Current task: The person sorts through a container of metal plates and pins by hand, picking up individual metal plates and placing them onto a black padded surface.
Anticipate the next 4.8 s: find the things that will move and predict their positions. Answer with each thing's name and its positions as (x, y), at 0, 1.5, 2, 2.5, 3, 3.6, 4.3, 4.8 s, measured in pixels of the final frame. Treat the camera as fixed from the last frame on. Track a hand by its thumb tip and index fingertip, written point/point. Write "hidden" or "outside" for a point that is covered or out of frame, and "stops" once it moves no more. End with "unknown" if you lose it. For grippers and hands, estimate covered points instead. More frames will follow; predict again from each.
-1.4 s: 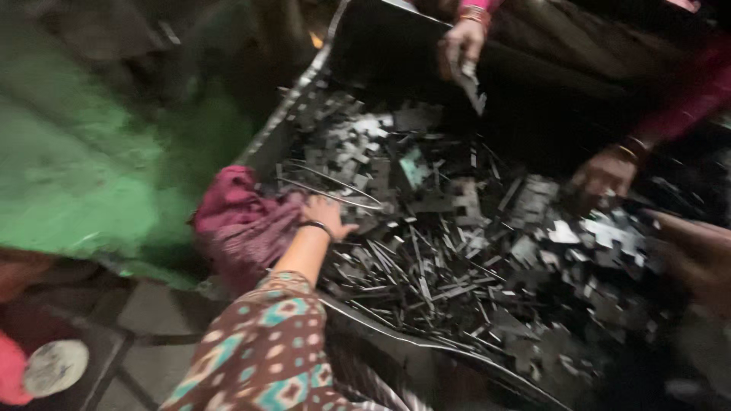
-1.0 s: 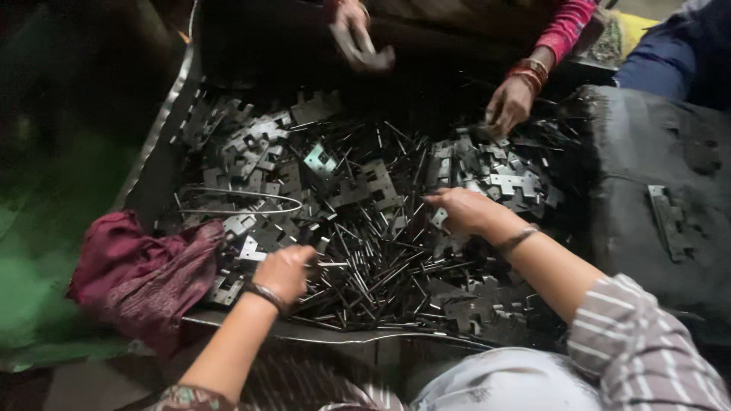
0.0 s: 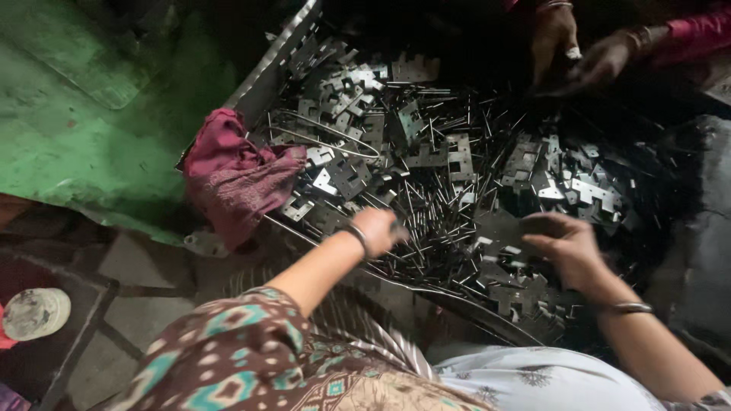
notched steel hinge plate: (503, 228) (647, 203) outside hidden hidden hidden hidden hidden
notched steel hinge plate: hidden hidden hidden (511, 273) (544, 254) (517, 250) (478, 227) outside
dark steel hinge plate: hidden hidden (367, 177) (397, 162) hidden hidden hidden hidden
left hand: (395, 233)/(394, 228) (326, 195)/(301, 169) (375, 204)/(375, 176) (401, 179)/(405, 165) (380, 228)/(402, 220) (379, 225)/(396, 220) (459, 212)/(482, 226) (379, 213)/(359, 191)
right hand: (530, 239)/(525, 221) (643, 232)/(653, 214) (635, 250)/(634, 233) (517, 279)/(507, 255) (529, 240)/(524, 233) (514, 261)/(510, 241) (487, 263)/(480, 218) (702, 247)/outside

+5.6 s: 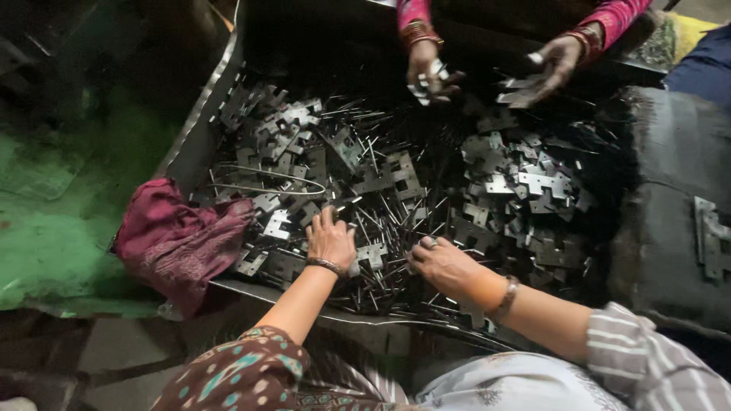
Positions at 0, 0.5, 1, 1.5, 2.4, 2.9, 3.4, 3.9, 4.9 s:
notched steel hinge plate: hidden (483, 240) (469, 234) (458, 253) (505, 200) outside outside hidden hidden
notched steel hinge plate: hidden hidden hidden hidden hidden hidden (495, 220) (484, 225) (530, 221)
left hand: (354, 234)/(340, 229) (361, 213)/(351, 207) (356, 244)/(348, 233) (319, 212)/(330, 221) (323, 230)/(330, 220) (428, 268)/(424, 261) (351, 197)/(365, 192) (391, 244)/(391, 234) (369, 230)/(361, 223)
right hand: (431, 271)/(410, 255) (486, 231)/(475, 231) (478, 250)/(478, 225) (470, 247)/(464, 229) (521, 214)/(514, 191) (675, 230)/(699, 207) (488, 240)/(483, 228) (487, 230)/(486, 220) (538, 229)/(522, 217)

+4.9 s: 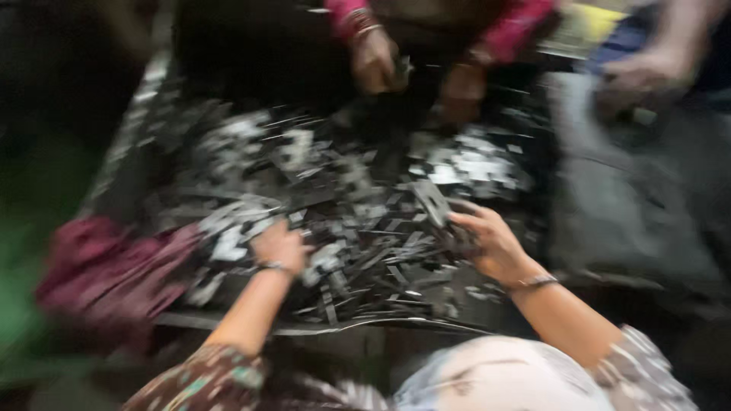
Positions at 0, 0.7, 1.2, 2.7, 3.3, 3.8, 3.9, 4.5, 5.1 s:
notched steel hinge plate: (440, 215) (577, 180) (577, 180) hidden hidden hidden hidden hidden hidden
notched steel hinge plate: hidden hidden (403, 196) (397, 228) (407, 209) (510, 175) (600, 168) hidden hidden
notched steel hinge plate: hidden hidden hidden hidden hidden hidden hidden (307, 268) (353, 258)
dark steel hinge plate: (324, 178) (324, 178) (324, 178) (324, 178) (321, 176) (331, 183) (362, 199) (217, 196) hidden
left hand: (305, 247)/(295, 242) (360, 311)/(345, 299) (388, 315)/(360, 294) (293, 212)/(296, 207) (355, 202)/(337, 186) (338, 206)/(339, 183) (360, 210)/(370, 201) (226, 213)/(221, 179) (291, 261)/(300, 251)
right hand: (455, 217)/(441, 207) (507, 183)/(510, 175) (414, 218)/(402, 203) (411, 237)/(397, 219) (425, 220)/(412, 200) (525, 197)/(529, 169) (590, 195)/(599, 159) (353, 256)/(325, 248) (353, 259)/(343, 254)

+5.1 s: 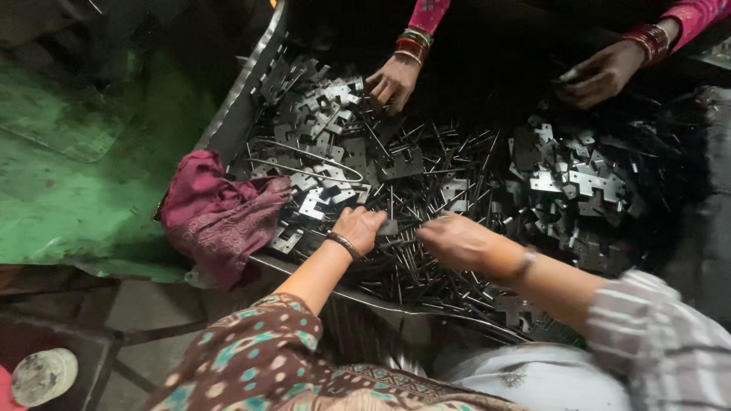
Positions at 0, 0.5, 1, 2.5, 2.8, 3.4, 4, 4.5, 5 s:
notched steel hinge plate: (435, 245) (480, 248) (444, 216) hidden hidden hidden hidden hidden hidden
notched steel hinge plate: hidden hidden hidden (544, 218) (528, 227) (530, 207) (418, 221) outside outside
dark steel hinge plate: hidden hidden hidden hidden (396, 268) (375, 231) (408, 229) hidden hidden
dark steel hinge plate: hidden hidden hidden hidden hidden hidden hidden (338, 232) (430, 193)
left hand: (370, 230)/(380, 224) (373, 220)/(381, 210) (454, 207)/(471, 216) (399, 241)/(400, 234) (385, 268)/(395, 267) (377, 207)/(393, 204) (412, 228)/(429, 233) (334, 234)/(346, 223) (413, 221)/(408, 141)
right hand: (434, 247)/(425, 238) (504, 237)/(501, 221) (470, 238)/(448, 225) (542, 223)/(541, 223) (536, 226)/(538, 223) (549, 215)/(541, 187) (435, 250)/(422, 201) outside (492, 279)/(445, 241)

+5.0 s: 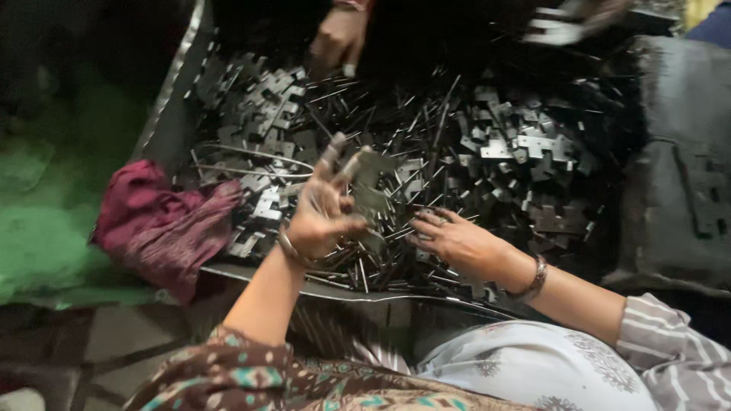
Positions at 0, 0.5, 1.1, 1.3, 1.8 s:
notched steel hinge plate: hidden (453, 231) (427, 212) (404, 228) (452, 200)
dark steel hinge plate: (371, 194) (359, 240) (396, 223) (398, 226) hidden
left hand: (358, 225)/(342, 142) (356, 236)/(357, 233) (370, 195)/(403, 200) (386, 199)/(426, 218) (319, 264)/(307, 246)
right hand: (460, 266)/(409, 234) (458, 237)/(452, 235) (435, 219)/(424, 181) (415, 264)/(394, 221) (473, 212)/(461, 188)

